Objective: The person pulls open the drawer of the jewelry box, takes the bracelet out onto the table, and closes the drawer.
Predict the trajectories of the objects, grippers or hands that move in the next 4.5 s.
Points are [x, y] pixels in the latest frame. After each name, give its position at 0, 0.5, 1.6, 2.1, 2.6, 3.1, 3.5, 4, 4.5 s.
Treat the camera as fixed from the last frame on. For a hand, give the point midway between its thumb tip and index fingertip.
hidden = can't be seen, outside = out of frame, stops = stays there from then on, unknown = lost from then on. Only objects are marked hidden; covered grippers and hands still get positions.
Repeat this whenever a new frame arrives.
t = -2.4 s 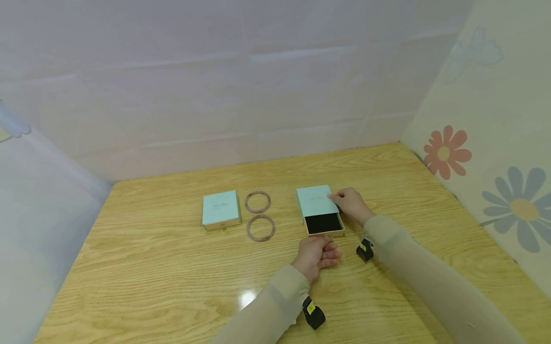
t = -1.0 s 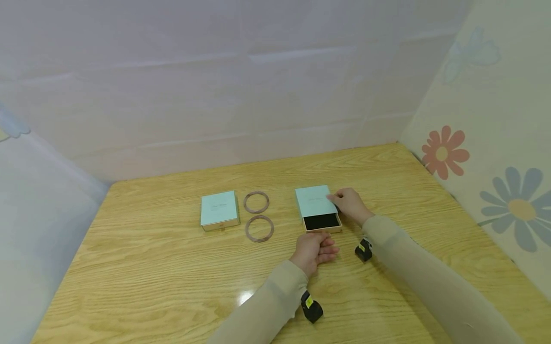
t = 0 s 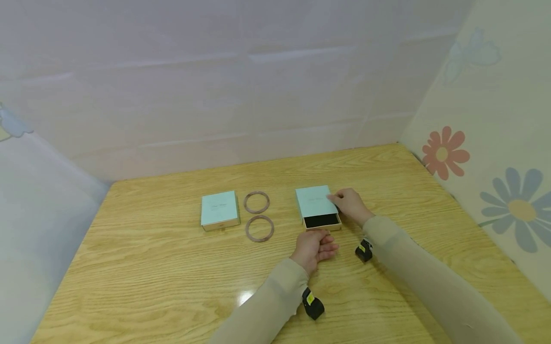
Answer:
left hand: [335, 232] [334, 231] [334, 229] [333, 228] [331, 226] [330, 223] [330, 221] [330, 220] [324, 221]

